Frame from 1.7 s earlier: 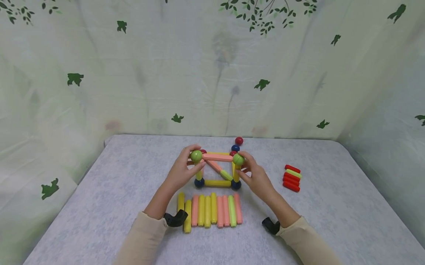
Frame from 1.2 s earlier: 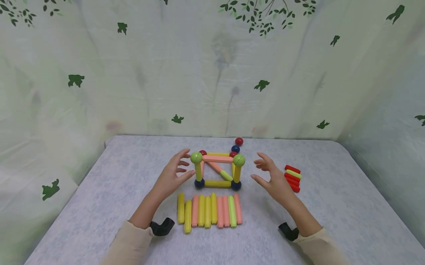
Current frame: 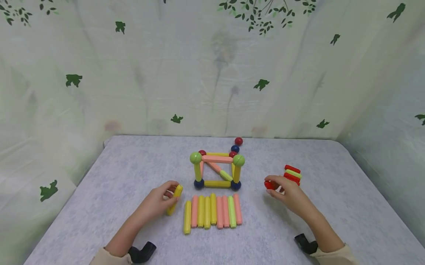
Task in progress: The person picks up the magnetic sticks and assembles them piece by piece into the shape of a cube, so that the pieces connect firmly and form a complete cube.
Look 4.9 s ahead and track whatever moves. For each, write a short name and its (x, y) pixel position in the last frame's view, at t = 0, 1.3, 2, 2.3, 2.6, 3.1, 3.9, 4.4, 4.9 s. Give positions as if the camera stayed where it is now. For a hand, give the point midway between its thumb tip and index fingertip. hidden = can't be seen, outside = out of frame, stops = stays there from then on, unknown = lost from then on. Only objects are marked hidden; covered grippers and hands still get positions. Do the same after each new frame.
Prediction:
magnetic stick-and-ball cube frame: (218, 171) (218, 171) (218, 170) (219, 171) (219, 172) (219, 172) (215, 164) (216, 162) (218, 162)
long yellow magnetic stick: (175, 200) (210, 179) (212, 174) (213, 169) (214, 169) (209, 161) (209, 161) (209, 161) hidden
short red magnetic stick: (271, 185) (227, 181) (226, 179) (226, 176) (227, 176) (220, 174) stops
left hand: (174, 191) (202, 179) (199, 164) (201, 162) (199, 162) (196, 160) (189, 140) (194, 141) (220, 161)
right hand: (259, 186) (217, 184) (214, 180) (214, 178) (214, 177) (231, 160) (216, 162) (231, 157) (236, 169)

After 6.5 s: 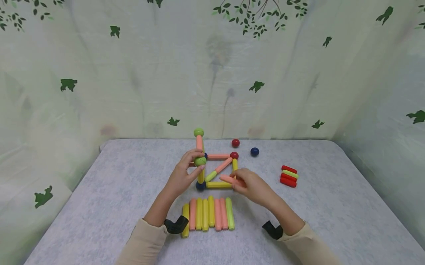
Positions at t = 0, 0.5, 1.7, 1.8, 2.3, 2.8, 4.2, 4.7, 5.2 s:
long pink magnetic stick: (232, 180) (219, 160) stops
blue magnetic ball: (254, 152) (254, 152) (254, 152) (254, 153) (250, 153) (242, 160) stops
long lime green magnetic stick: (230, 213) (230, 213) (230, 213) (230, 213) (230, 213) (230, 213) (239, 184) (238, 174) (238, 174)
right hand: (224, 183) (212, 162) (246, 150) (246, 152) (243, 151) (237, 160) (230, 179) (232, 169) (234, 164)

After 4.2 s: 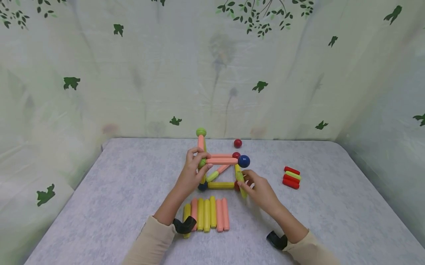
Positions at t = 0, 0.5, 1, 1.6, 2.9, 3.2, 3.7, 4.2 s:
long lime green magnetic stick: (242, 185) (241, 175) (241, 175) (243, 171) stops
long yellow magnetic stick: (187, 213) (187, 213) (187, 213) (187, 213) (179, 209) (182, 203) (189, 195) (216, 178)
short red magnetic stick: (291, 184) (291, 184) (291, 184) (291, 184) (256, 182) (236, 184) (231, 181) (230, 181)
left hand: (205, 162) (205, 162) (198, 161) (189, 171) (175, 200) (175, 198) (181, 193) (206, 177)
right hand: (232, 179) (234, 170) (236, 164) (254, 166) (246, 184) (227, 186) (222, 184) (221, 183)

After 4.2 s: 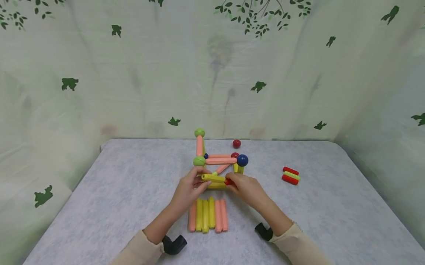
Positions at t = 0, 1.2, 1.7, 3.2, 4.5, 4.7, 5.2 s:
magnetic stick-and-ball cube frame: (218, 167) (219, 167) (219, 167) (215, 157) (217, 150) stops
blue magnetic ball: (242, 160) (242, 160) (242, 160) (226, 164) (202, 153) (199, 150) (195, 151)
long yellow magnetic stick: (214, 179) (216, 172) (216, 172) (202, 142) stops
short red magnetic stick: (228, 182) (228, 179) (230, 179) (202, 160) stops
left hand: (204, 178) (200, 164) (199, 163) (191, 146) (199, 152) (195, 149) (191, 149)
right hand: (220, 183) (217, 180) (217, 178) (221, 161) (231, 168) (229, 171) (227, 176)

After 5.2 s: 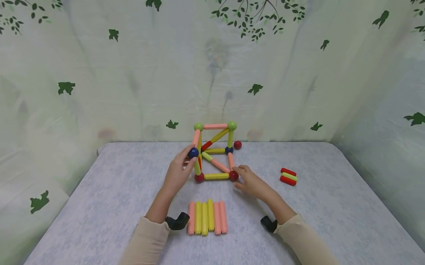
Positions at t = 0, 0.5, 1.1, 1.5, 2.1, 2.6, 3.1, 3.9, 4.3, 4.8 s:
long pink magnetic stick: (223, 218) (224, 215) (221, 166) (214, 155) stops
left hand: (190, 151) (190, 151) (191, 152) (192, 154) (193, 157) (199, 157) stops
right hand: (225, 178) (214, 212) (214, 169) (207, 157) (204, 160) (209, 155) (237, 144) (231, 148) (234, 142) (229, 152)

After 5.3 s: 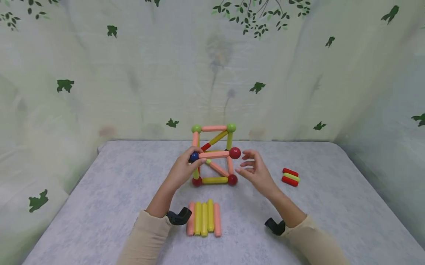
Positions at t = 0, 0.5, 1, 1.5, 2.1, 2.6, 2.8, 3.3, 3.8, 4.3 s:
long pink magnetic stick: (217, 219) (217, 220) (226, 201) (236, 169) stops
long pink magnetic stick: (191, 219) (191, 219) (191, 219) (191, 219) (191, 219) (191, 219) (191, 219) (192, 219) (188, 223) (186, 198)
short red magnetic stick: (290, 182) (290, 182) (290, 182) (290, 182) (290, 182) (290, 182) (290, 182) (289, 181) (288, 183) (257, 176)
left hand: (199, 156) (199, 156) (199, 156) (199, 156) (197, 152) (190, 156) (185, 165) (191, 206) (189, 211) (182, 188)
right hand: (231, 161) (207, 207) (214, 191) (227, 163) (228, 158) (229, 159) (242, 161) (274, 176) (277, 182) (246, 177)

